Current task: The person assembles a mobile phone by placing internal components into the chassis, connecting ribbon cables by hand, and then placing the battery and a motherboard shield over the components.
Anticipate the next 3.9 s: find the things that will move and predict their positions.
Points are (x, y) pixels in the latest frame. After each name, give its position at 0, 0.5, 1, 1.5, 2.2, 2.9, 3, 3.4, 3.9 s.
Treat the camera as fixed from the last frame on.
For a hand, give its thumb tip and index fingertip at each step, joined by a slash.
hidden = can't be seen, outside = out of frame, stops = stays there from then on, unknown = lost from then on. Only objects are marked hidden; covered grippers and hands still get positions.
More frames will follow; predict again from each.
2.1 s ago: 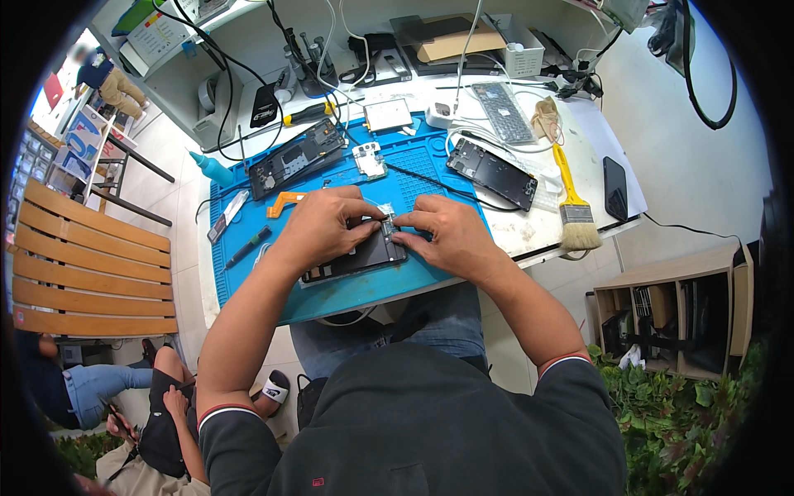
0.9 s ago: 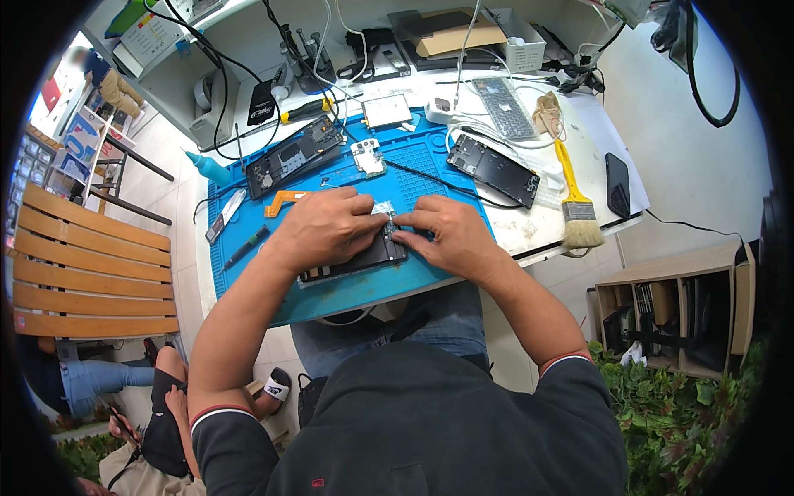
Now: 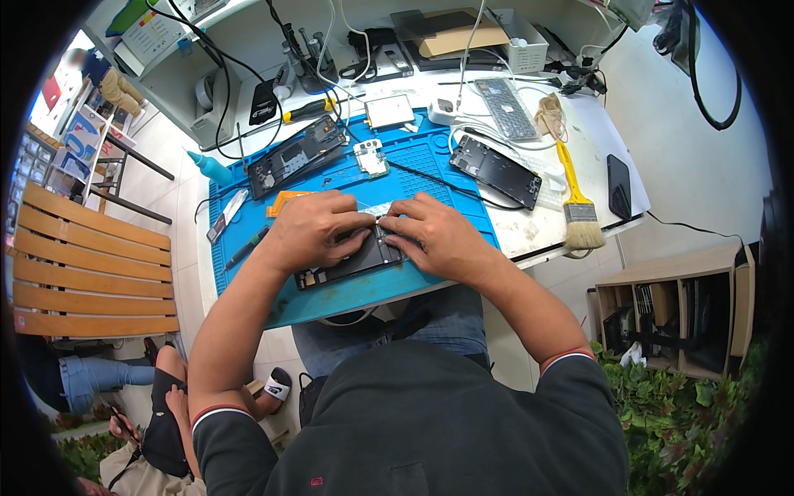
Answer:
left hand: (360, 234)/(370, 223) (357, 238)/(373, 226) (360, 239)/(371, 227) (360, 236)/(369, 225) (355, 235)/(372, 225) (358, 236)/(370, 225) (357, 236)/(370, 224) (363, 229)/(364, 223) (347, 241)/(345, 235)

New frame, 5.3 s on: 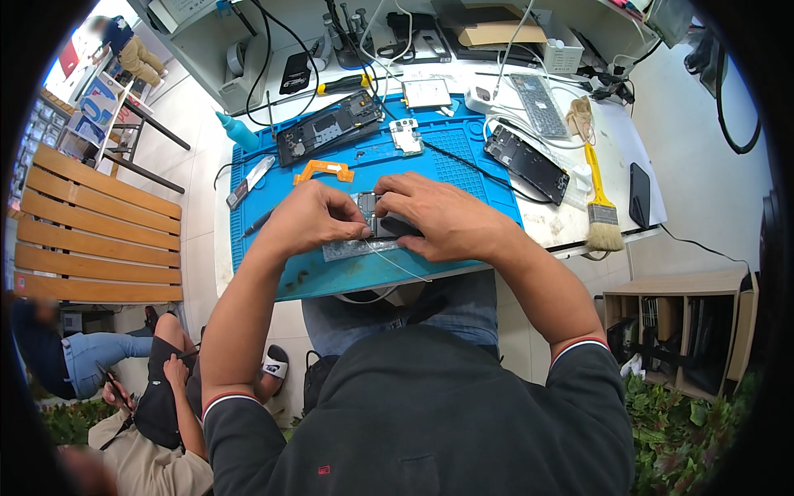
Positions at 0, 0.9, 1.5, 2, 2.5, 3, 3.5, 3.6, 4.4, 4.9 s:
left hand: (364, 235)/(356, 227) (363, 235)/(355, 226) (358, 230)/(356, 225) (351, 226)/(359, 217) (352, 250)/(363, 238) (356, 252)/(366, 239) (348, 247)/(360, 237) (349, 248)/(359, 239) (340, 234)/(355, 221) (355, 252)/(365, 240)
right hand: (404, 242)/(383, 215) (405, 244)/(375, 239) (407, 246)/(374, 239) (405, 245)/(379, 236) (407, 246)/(377, 236) (407, 246)/(380, 228) (407, 243)/(375, 234) (408, 246)/(377, 235) (409, 244)/(384, 216) (412, 245)/(384, 217)

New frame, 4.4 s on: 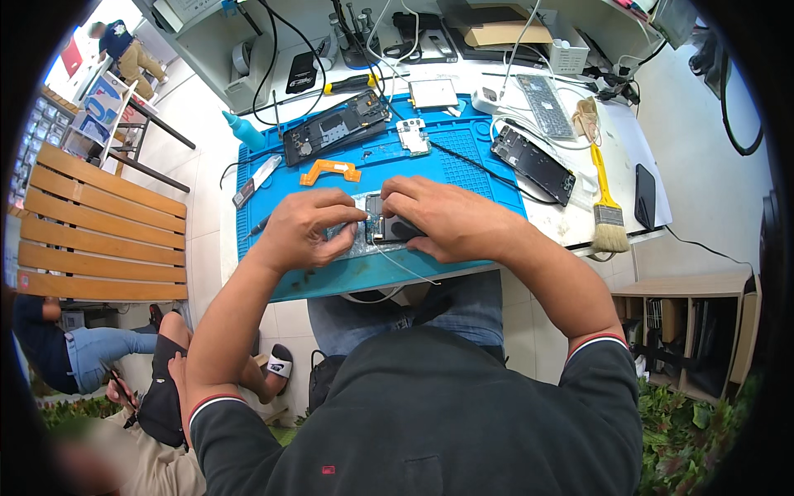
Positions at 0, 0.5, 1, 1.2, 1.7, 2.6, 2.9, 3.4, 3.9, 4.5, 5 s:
tiny dark phone component: hidden hidden hidden hidden hidden hidden hidden (367, 153) (366, 153) (366, 142) (360, 130)
left hand: (347, 234)/(363, 220) (362, 252)/(372, 240) (353, 163)/(354, 153) (358, 161)/(365, 152) (356, 161)/(369, 153) (361, 159)/(356, 154) (357, 158)/(355, 145) (357, 135)/(352, 118) stops
right hand: (416, 245)/(391, 216) (419, 245)/(391, 217) (407, 242)/(400, 212) (424, 236)/(421, 206) (441, 237)/(440, 209) (443, 234)/(444, 206) (418, 183)/(407, 169) (396, 163)/(375, 155) (399, 164)/(375, 156) (380, 150)/(379, 150) (378, 151)/(377, 150)

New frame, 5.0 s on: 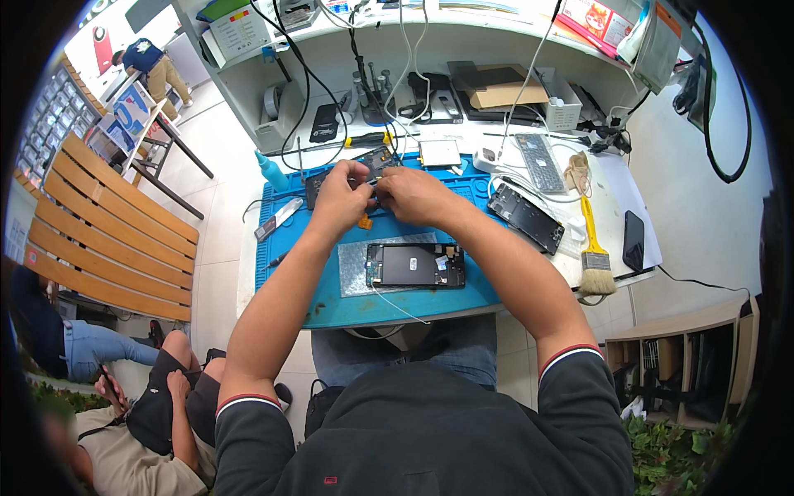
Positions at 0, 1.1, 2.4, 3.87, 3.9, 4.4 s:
tiny dark phone component: (373, 182) (372, 239) (376, 263) hidden hidden hidden
left hand: (371, 185)/(365, 173) (365, 243)/(364, 233) (374, 262)/(361, 269) (362, 279)/(369, 272) stops
right hand: (388, 202)/(387, 201) (390, 227)/(390, 231) (397, 271)/(396, 244) (408, 292)/(385, 266) (408, 292)/(386, 266) (411, 292)/(387, 236)

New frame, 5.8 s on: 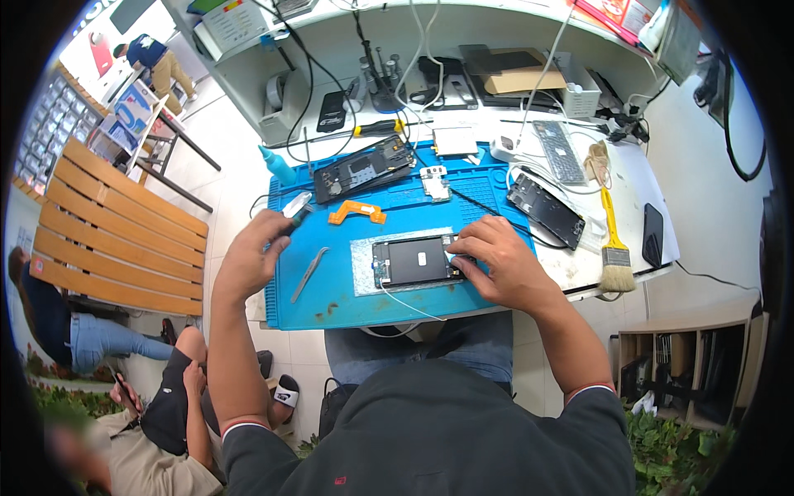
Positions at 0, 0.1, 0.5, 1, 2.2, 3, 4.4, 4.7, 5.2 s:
black and green precision screwdriver: (293, 222) (285, 207) (344, 169) (376, 157) (359, 215) (362, 220) (370, 238) (369, 242) (359, 197)
left hand: (285, 242)/(291, 225) (298, 229)/(301, 214) (361, 186)/(345, 156) (379, 180)/(345, 124) (380, 226)/(345, 175) (384, 239)/(347, 180) (381, 248)/(398, 226) (381, 245)/(396, 226) (379, 222)/(371, 205)
right hand: (458, 262)/(454, 252) (454, 262)/(451, 252) (454, 258)/(451, 248) (468, 243)/(470, 235) (397, 304)/(389, 269) (398, 296)/(392, 264) (413, 285)/(391, 263) stops

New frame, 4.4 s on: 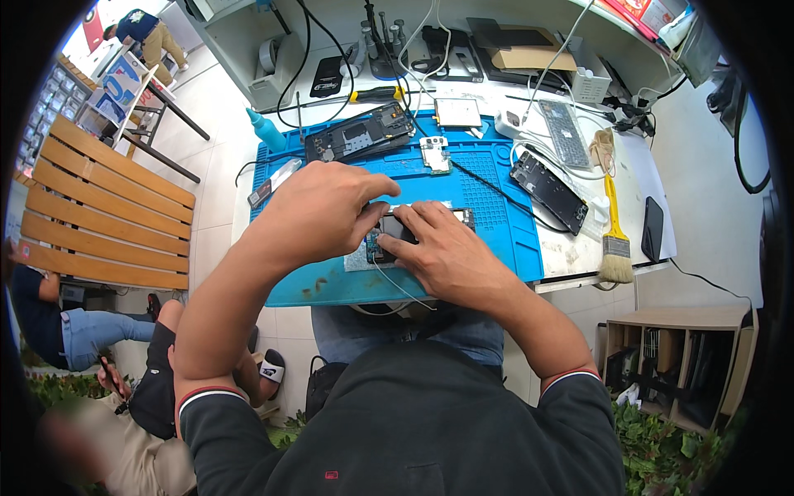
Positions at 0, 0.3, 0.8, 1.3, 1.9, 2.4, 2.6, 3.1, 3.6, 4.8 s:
black and green precision screwdriver: (370, 208) (369, 210) (342, 169) (367, 125) (363, 128) (344, 175) (339, 186) (341, 187) (342, 187) (362, 222)
left hand: (376, 221)/(395, 198) (376, 218)/(393, 197) (374, 193)/(366, 174) (381, 140)/(363, 86) (374, 139)/(359, 85) (362, 172)/(330, 130) (361, 188)/(333, 151) (364, 189)/(336, 152) (364, 189)/(334, 151) (368, 227)/(379, 214)
right hand: (408, 261)/(384, 237) (410, 260)/(384, 236) (405, 261)/(382, 237) (404, 263)/(382, 237) (403, 263)/(383, 238) (398, 266)/(393, 233) (400, 265)/(397, 228) (400, 265)/(399, 228) unknown

